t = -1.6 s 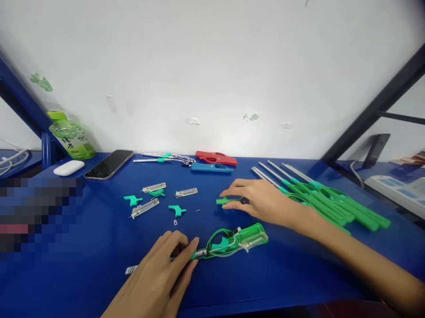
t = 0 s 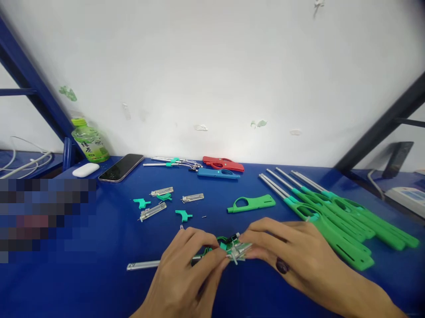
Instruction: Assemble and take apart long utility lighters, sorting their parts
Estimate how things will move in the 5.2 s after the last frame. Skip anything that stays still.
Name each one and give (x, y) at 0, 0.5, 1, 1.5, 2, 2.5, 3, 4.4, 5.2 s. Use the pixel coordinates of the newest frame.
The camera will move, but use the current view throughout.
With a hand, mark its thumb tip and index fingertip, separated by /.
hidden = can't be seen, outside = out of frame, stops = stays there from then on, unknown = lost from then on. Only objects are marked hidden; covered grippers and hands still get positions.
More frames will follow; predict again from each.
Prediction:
green lighter cover half: (253, 204) (253, 204) (253, 204) (253, 204) (253, 204) (253, 204) (253, 204) hidden (231, 192)
green lighter base half: (232, 249) (229, 252) (229, 252) (229, 252) (229, 252) (240, 250) (245, 252) (264, 203) (256, 203)
clear fuel tank: (239, 251) (207, 238) (205, 225) (209, 210) (206, 206) stops
metal nozzle tube with wires: (157, 263) (181, 260) (181, 260) (181, 260) (181, 260) (196, 258) (201, 239) (172, 166) (163, 167)
teal plastic trigger: (220, 251) (217, 250) (217, 250) (217, 250) (217, 250) (219, 250) (223, 254) (221, 238) (221, 238)
dark-handled screwdriver: (282, 266) (240, 247) (233, 234) (231, 215) (224, 208) (276, 260) (282, 268) (295, 219) (276, 205)
small metal clip: hidden (197, 245) (192, 234) (180, 227) (169, 223) stops
left hand: (214, 254)/(229, 260) (186, 232)/(199, 227) (193, 226)/(194, 243) (175, 220)/(176, 231) (164, 218)/(169, 218) (190, 259)/(200, 257) (198, 241)/(204, 235) (183, 168)/(184, 167) (210, 190)/(211, 191)
right hand: (252, 248)/(240, 242) (226, 227)/(209, 230) (212, 221)/(205, 220) (209, 212)/(205, 206) (212, 208)/(204, 205) (250, 262)/(242, 243) (253, 260)/(244, 243) (271, 212)/(266, 202) (258, 209)/(255, 199)

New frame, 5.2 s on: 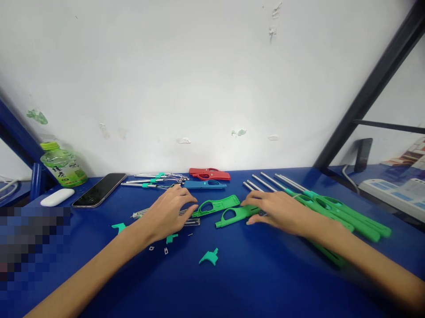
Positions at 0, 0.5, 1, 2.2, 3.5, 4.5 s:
green lighter cover half: (218, 205) (219, 205) (219, 205) (241, 217) (218, 205) (214, 192)
green lighter base half: (240, 215) (243, 223) (242, 226) (244, 226) (218, 209) (214, 195)
teal plastic trigger: (210, 257) (201, 253) hidden hidden (181, 240) hidden
long green utility lighter: (329, 253) (329, 253) (329, 253) (329, 253) hidden (307, 235)
left hand: (196, 205)/(198, 205) (210, 253)/(209, 254) (198, 212)/(198, 207) (219, 227)/(222, 224) (199, 190)/(199, 181) (195, 236)/(203, 230)
right hand: (246, 219)/(242, 208) (256, 218)/(255, 218) (248, 214)/(243, 210) (250, 225)/(246, 214) (229, 211)/(229, 201) (268, 195)/(273, 200)

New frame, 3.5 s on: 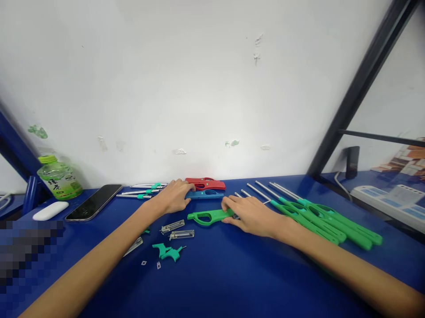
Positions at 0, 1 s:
green lighter cover half: (212, 216) (208, 202)
green lighter base half: (212, 220) (208, 205)
left hand: (195, 200)/(195, 191) (189, 248)/(198, 242)
right hand: (224, 221)/(224, 211) (260, 205)/(266, 210)

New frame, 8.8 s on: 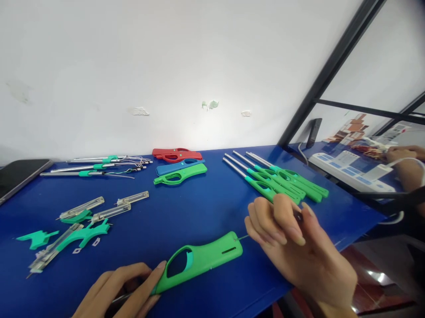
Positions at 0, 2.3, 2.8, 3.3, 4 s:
dark-handled screwdriver: (296, 217) (279, 216) (255, 243) (260, 233) (218, 271)
long green utility lighter: hidden hidden (203, 263) (195, 259) (189, 265)
right hand: (309, 204)/(298, 244) (277, 218)/(262, 207) (223, 253)/(226, 252) (223, 240)/(223, 235) (186, 313)/(187, 250)

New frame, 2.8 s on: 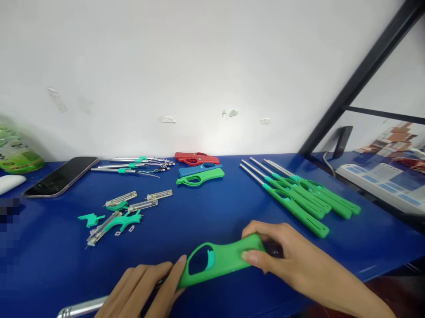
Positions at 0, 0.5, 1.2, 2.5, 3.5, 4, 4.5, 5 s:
dark-handled screwdriver: (274, 249) (279, 239) (236, 270) (225, 268) (264, 241) (260, 246) (274, 233) (271, 245)
long green utility lighter: (221, 260) (215, 254) (209, 260) (201, 264) (215, 259) (212, 256) (216, 261) (220, 266)
green lighter cover half: hidden hidden hidden (201, 251) (249, 211) stops
clear fuel tank: hidden hidden hidden hidden (232, 248) (229, 238) (241, 228) (238, 237)
right hand: (241, 253)/(243, 253) (242, 241)/(241, 237) (205, 303)/(207, 246) (195, 266)/(192, 253) (245, 233)/(233, 240) (242, 234)/(230, 235) (270, 227)/(239, 222) (253, 234)/(234, 234)

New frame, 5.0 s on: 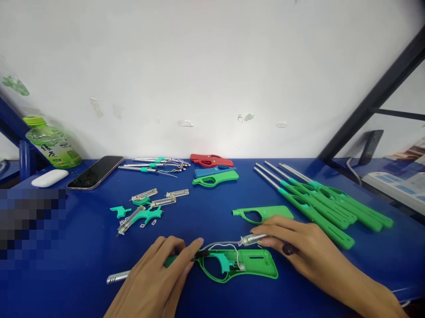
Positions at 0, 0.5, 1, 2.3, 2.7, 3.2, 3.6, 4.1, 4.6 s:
dark-handled screwdriver: (289, 249) (281, 264) (282, 264) (290, 268) (292, 271) (294, 267) (303, 254) (241, 261) (212, 213)
long green utility lighter: (238, 264) (236, 266) (237, 265) (233, 265) (230, 267) (231, 275) (233, 275) (231, 278) (231, 278)
clear fuel tank: (254, 238) (249, 245) (248, 245) (250, 245) (252, 248) (252, 250) (258, 235) (202, 253) (194, 211)
left hand: (187, 262)/(201, 242) (185, 262)/(201, 244) (171, 265)/(205, 245) (175, 271)/(200, 256) (189, 267)/(202, 246) (178, 265)/(197, 259) (187, 258)/(199, 246) (175, 260)/(188, 262) (152, 223)/(155, 226)
right hand: (269, 237)/(250, 235) (262, 248)/(244, 242) (261, 247)/(244, 239) (262, 251)/(250, 242) (263, 253)/(252, 245) (271, 245)/(259, 240) (272, 239)/(259, 231) (222, 248)/(204, 253) (197, 217)/(199, 210)

